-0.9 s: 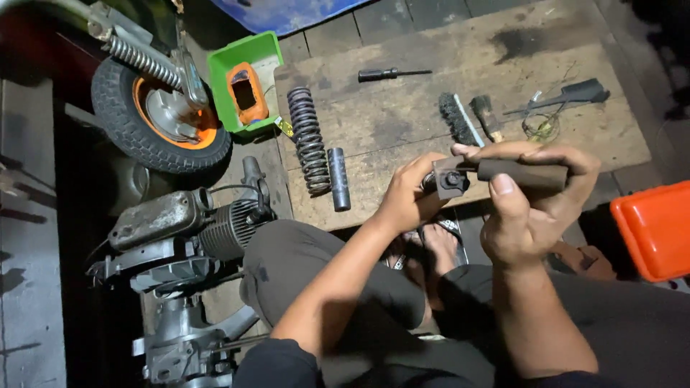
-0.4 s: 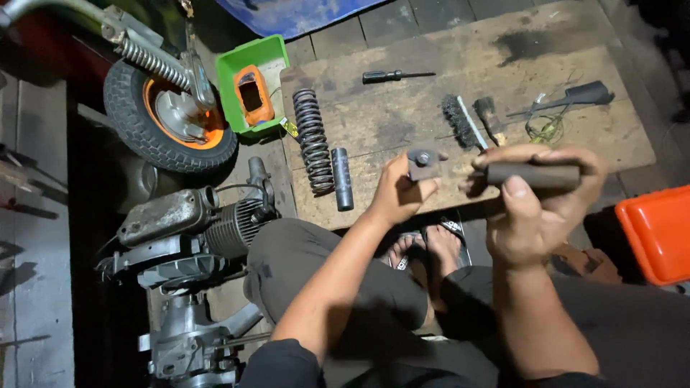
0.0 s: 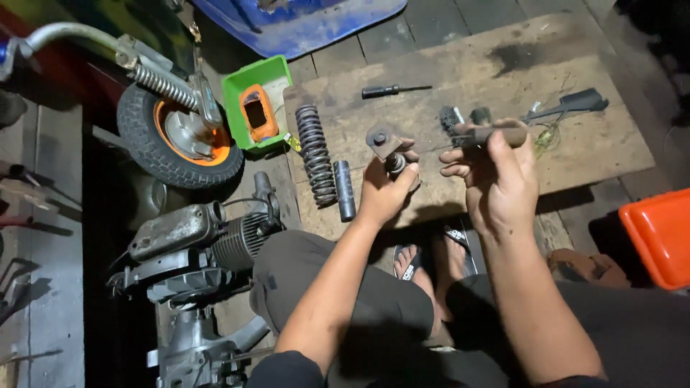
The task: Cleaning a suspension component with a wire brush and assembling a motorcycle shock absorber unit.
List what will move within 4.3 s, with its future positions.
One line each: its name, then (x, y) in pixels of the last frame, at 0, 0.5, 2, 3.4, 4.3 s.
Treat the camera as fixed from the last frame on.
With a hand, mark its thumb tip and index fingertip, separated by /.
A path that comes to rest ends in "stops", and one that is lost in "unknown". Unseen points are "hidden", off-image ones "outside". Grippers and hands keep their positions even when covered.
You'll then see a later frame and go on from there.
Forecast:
shock absorber damper with mounting plate: (395, 163) (393, 150) (368, 158) (378, 156) (386, 137)
brown cylindrical tool with thin metal tip: (488, 137) (467, 148) outside (489, 49) (431, 136)
left hand: (412, 164)/(410, 144) (409, 160)/(404, 134) (366, 143)/(368, 133) (371, 151)/(375, 122) (381, 146)/(379, 132)
right hand: (499, 136)/(500, 127) (444, 153)/(480, 134) outside (495, 52)/(486, 36) (420, 137)/(424, 127)

